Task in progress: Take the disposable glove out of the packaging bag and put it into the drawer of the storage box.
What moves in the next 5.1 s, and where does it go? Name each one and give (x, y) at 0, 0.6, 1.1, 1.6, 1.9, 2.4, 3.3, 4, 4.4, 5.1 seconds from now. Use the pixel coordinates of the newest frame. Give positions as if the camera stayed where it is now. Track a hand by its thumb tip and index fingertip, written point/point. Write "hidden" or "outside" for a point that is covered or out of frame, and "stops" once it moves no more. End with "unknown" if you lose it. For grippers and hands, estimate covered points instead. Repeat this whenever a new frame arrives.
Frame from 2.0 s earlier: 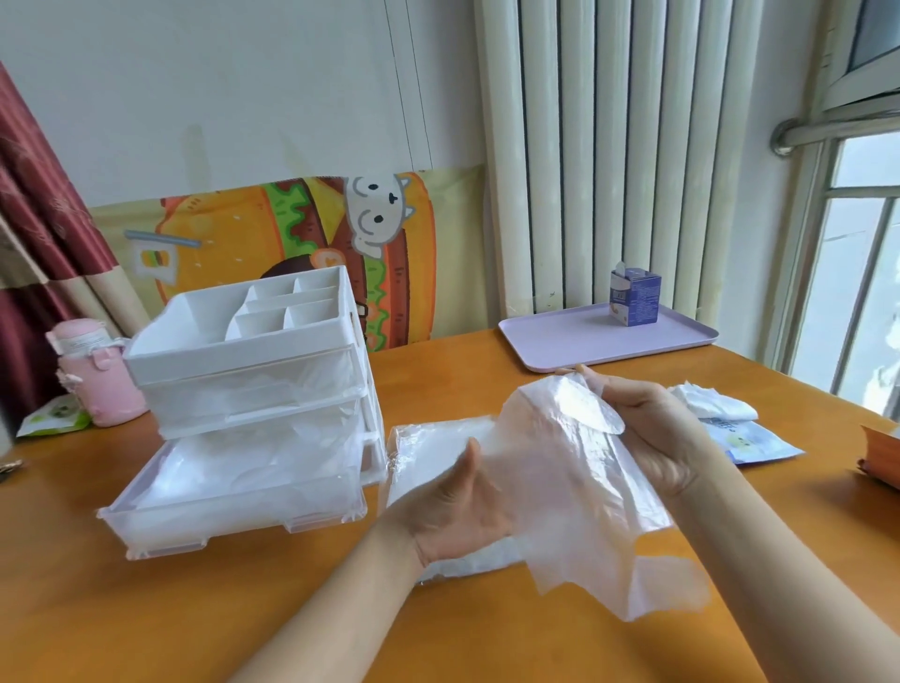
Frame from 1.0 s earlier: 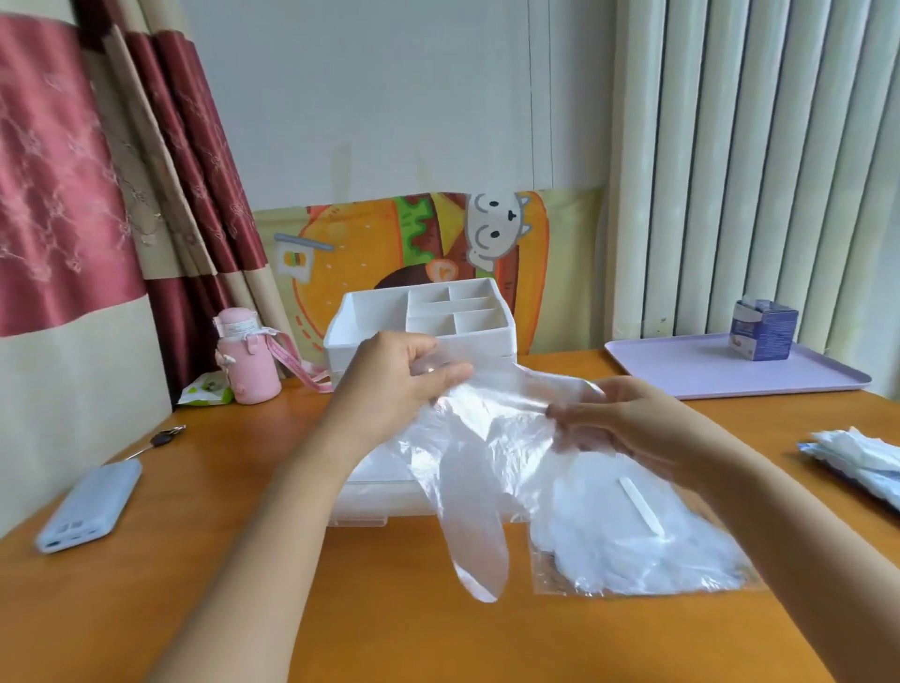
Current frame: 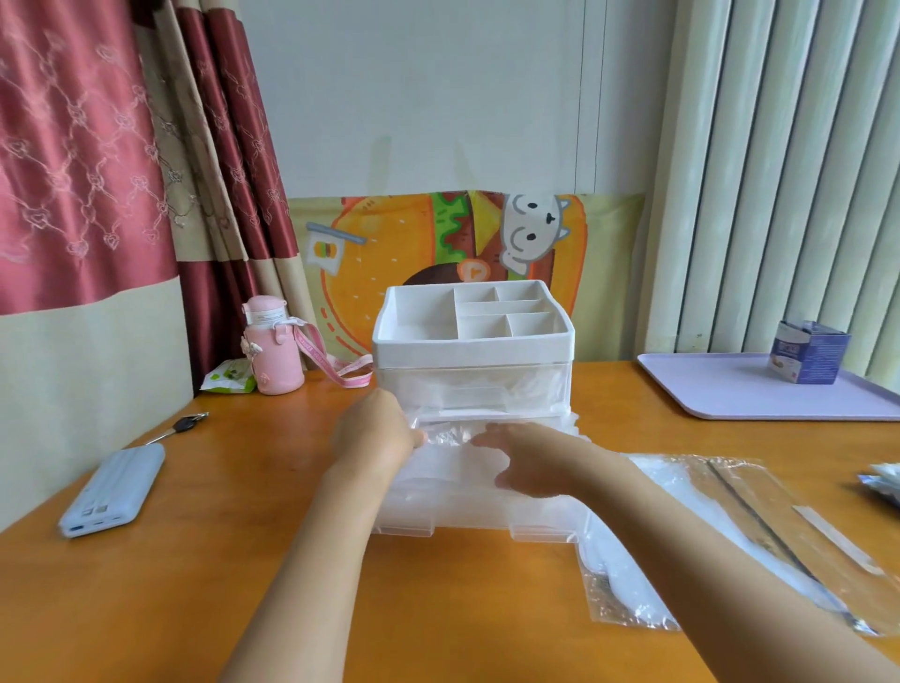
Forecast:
clear disposable plastic glove: (457, 462) (465, 461) (470, 456) (479, 460) (480, 457) (552, 481) (566, 469) hidden hidden hidden
left hand: (423, 434)/(389, 434) (470, 408)/(454, 434) (451, 493)/(455, 449) (462, 495)/(461, 473) (456, 493)/(449, 453) (552, 515)/(557, 492) (566, 473)/(563, 481) (769, 523)/(753, 498) (728, 541)/(675, 493) (713, 535)/(657, 486)
right hand: (501, 469)/(466, 432) (473, 472)/(481, 447) (481, 476)/(485, 424) (516, 451)/(515, 440) (514, 446)/(516, 443) (639, 430)/(624, 438) (588, 498)/(585, 484) (822, 543)/(770, 539) (792, 573)/(784, 573) (880, 456)/(880, 478)

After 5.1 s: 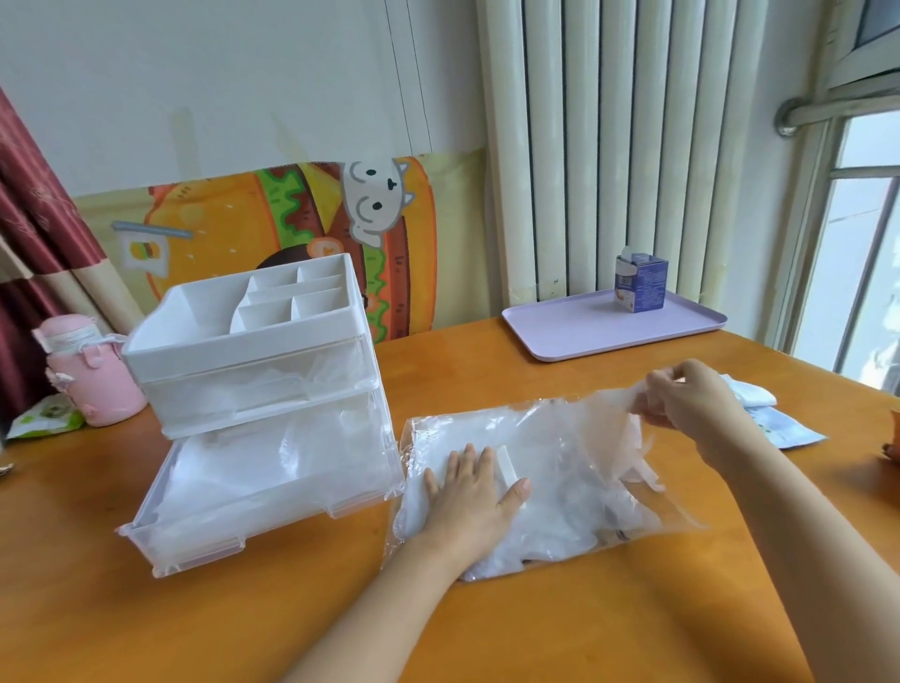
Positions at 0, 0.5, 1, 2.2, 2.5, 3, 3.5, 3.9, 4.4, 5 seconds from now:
clear disposable plastic glove: (605, 434) (613, 414) (637, 414) (410, 511) (388, 436) (280, 435) (255, 460) (265, 460) (291, 449) (315, 450)
left hand: (523, 476)/(485, 440) (520, 452)/(496, 418) (612, 389)/(594, 390) (433, 365)/(433, 389) (322, 424)/(333, 418) (218, 437)/(168, 464) (201, 457)/(178, 460) (218, 413)/(217, 418) (284, 479)/(285, 469) (284, 479)/(283, 445)
right hand: (648, 373)/(645, 394) (622, 372)/(616, 388) (608, 384)/(620, 386) (440, 369)/(447, 412) (365, 322)/(401, 360) (337, 364)/(357, 356) (262, 469)/(284, 418) (270, 482)/(293, 403) (288, 463)/(294, 413) (301, 548)/(316, 485)

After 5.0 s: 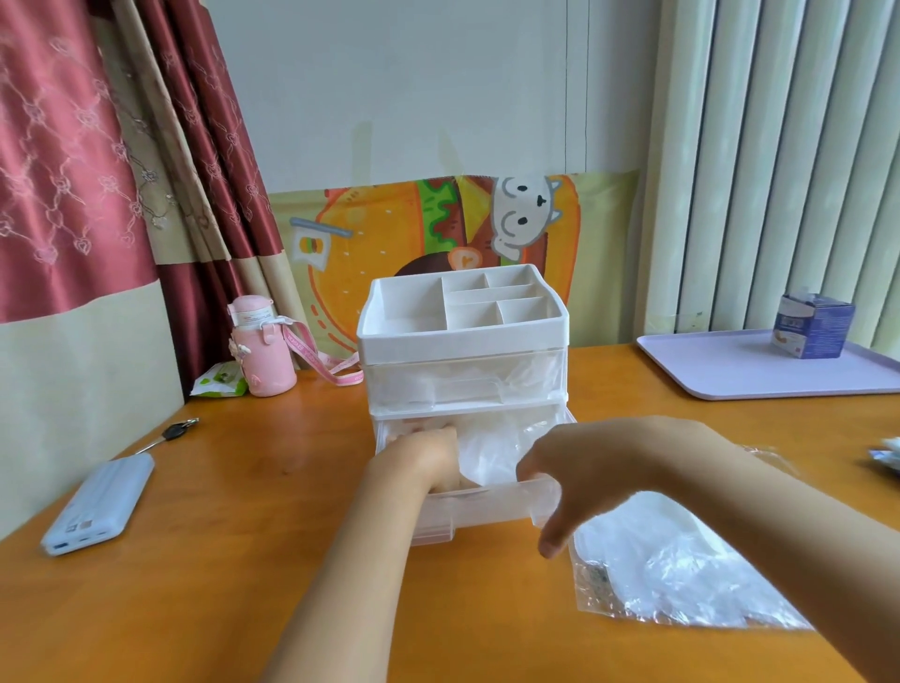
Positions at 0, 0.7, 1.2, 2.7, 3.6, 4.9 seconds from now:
clear disposable plastic glove: hidden hidden hidden (864, 503) (505, 429) (470, 457)
left hand: (467, 476)/(456, 443) (710, 446)/(686, 462) (778, 530)/(742, 486) (853, 458)/(806, 411) (439, 393)/(427, 420) (435, 453)/(432, 470)
right hand: (530, 551)/(521, 489) (756, 427)/(839, 453) (824, 510)/(838, 491) (881, 417)/(872, 425) (570, 363)/(584, 360) (435, 495)/(448, 432)

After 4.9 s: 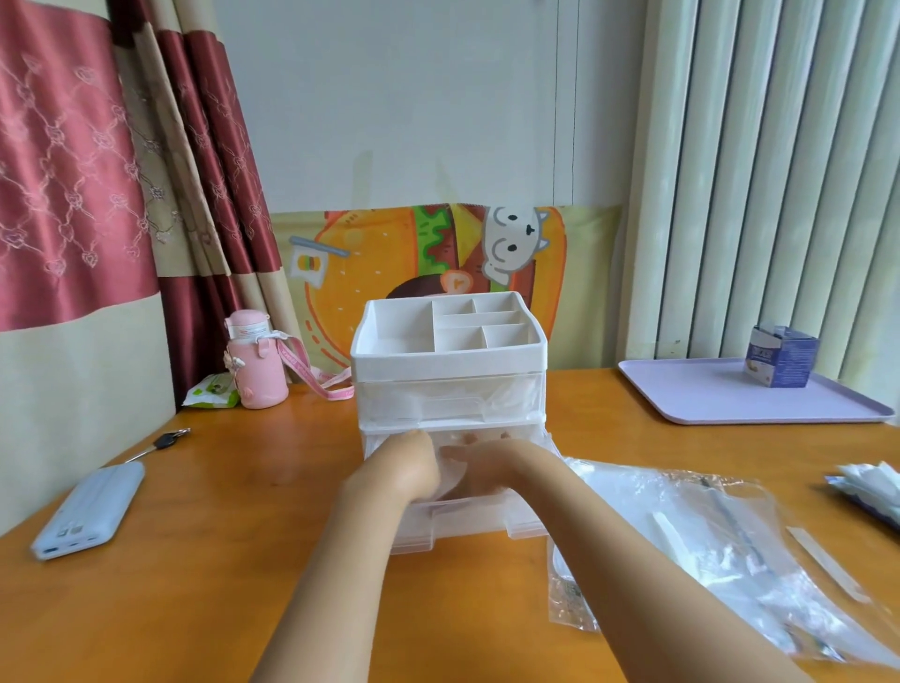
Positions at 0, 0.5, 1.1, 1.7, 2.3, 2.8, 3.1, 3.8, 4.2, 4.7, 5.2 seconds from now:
clear disposable plastic glove: (453, 472) (470, 471) (480, 465) (493, 482) hidden hidden hidden hidden hidden hidden hidden
clear disposable plastic glove: hidden hidden hidden hidden (809, 573) (787, 562) (891, 507) (830, 519) (678, 471) (482, 447) (456, 457)
left hand: (420, 468)/(416, 483) (443, 490)/(435, 465) (445, 494)/(440, 479) (503, 458)/(484, 458) (734, 561)/(708, 544) (721, 570)/(677, 513) (732, 551)/(681, 506) (758, 439)/(732, 446) (577, 434)/(569, 415) (416, 438)/(403, 458) (396, 444)/(373, 447)
right hand: (418, 507)/(433, 448) (491, 481)/(450, 447) (495, 552)/(486, 502) (512, 467)/(506, 459) (778, 507)/(793, 509) (751, 513)/(737, 493) (837, 416)/(828, 398) (753, 517)/(732, 487) (706, 480)/(698, 481) (534, 426)/(563, 413) (530, 401)/(522, 376)

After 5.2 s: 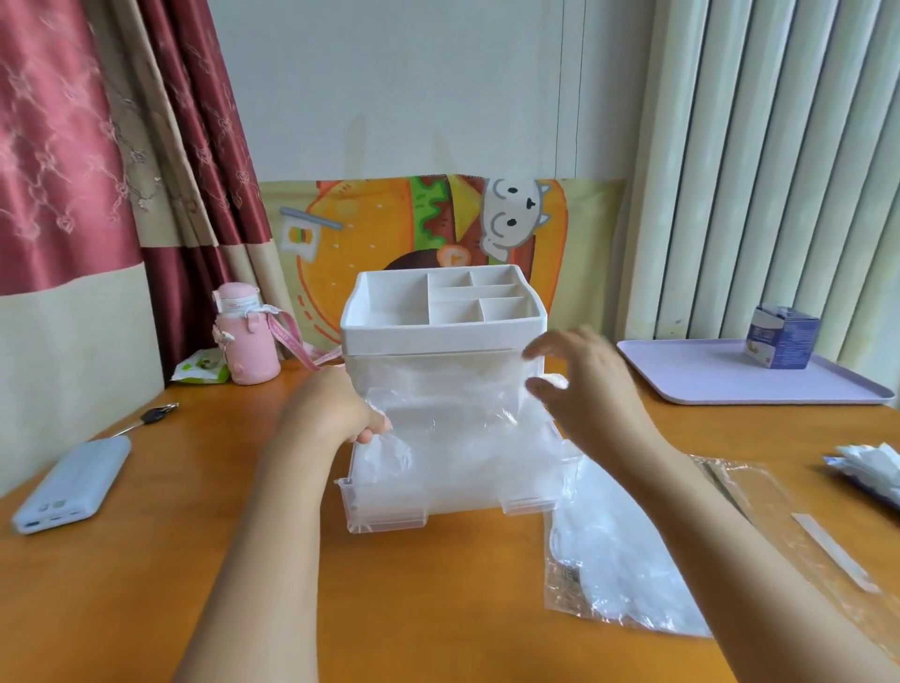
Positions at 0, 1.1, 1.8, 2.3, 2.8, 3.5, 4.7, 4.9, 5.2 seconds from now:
clear disposable plastic glove: (450, 434) (443, 441) (450, 444) (497, 452) hidden hidden hidden hidden hidden
clear disposable plastic glove: hidden hidden hidden hidden hidden hidden (724, 503) (663, 493) (524, 444)
left hand: (388, 420)/(364, 423) (445, 452)/(434, 457) (432, 472)/(414, 432) (496, 420)/(480, 381) (743, 533)/(720, 550) (689, 564)/(639, 489) (679, 420)/(660, 464) (637, 392)/(614, 424) (489, 357)/(490, 384)
right hand: (528, 377)/(520, 350) (456, 442)/(457, 447) (482, 445)/(481, 437) (578, 393)/(565, 398) (776, 466)/(786, 481) (754, 560)/(757, 565) (839, 418)/(765, 443) (757, 466)/(696, 462) (622, 412)/(631, 434)

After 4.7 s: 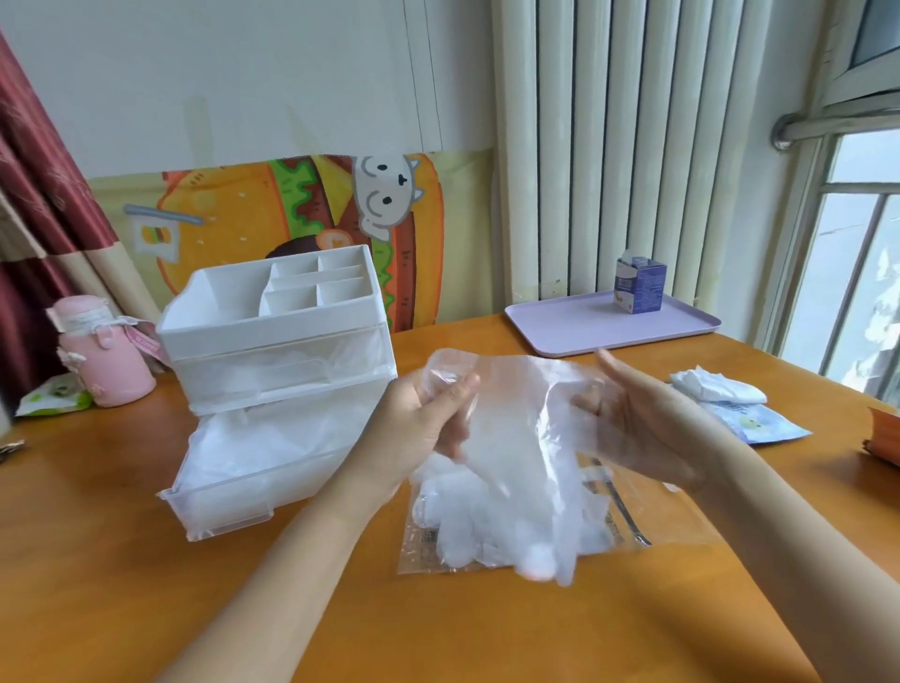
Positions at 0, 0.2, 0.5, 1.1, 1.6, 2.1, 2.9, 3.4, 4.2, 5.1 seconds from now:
clear disposable plastic glove: (517, 444) (467, 444) (347, 421) (301, 417) (273, 446) (280, 450) (306, 427) (307, 428) hidden hidden
left hand: (480, 375)/(463, 419) (439, 356)/(428, 388) (307, 342)/(311, 368) (237, 406)/(199, 419) (235, 417)/(210, 413) (280, 406)/(279, 422) (304, 444)/(303, 445) (299, 454)/(290, 430) (527, 487)/(523, 451) (493, 501)/(473, 456)
right hand: (595, 353)/(556, 383) (524, 407)/(506, 411) (428, 376)/(448, 395) (354, 332)/(362, 326) (279, 459)/(292, 412) (282, 455)/(309, 404) (305, 460)/(336, 424) (297, 446)/(307, 395) (595, 435)/(584, 424) (606, 514)/(560, 477)

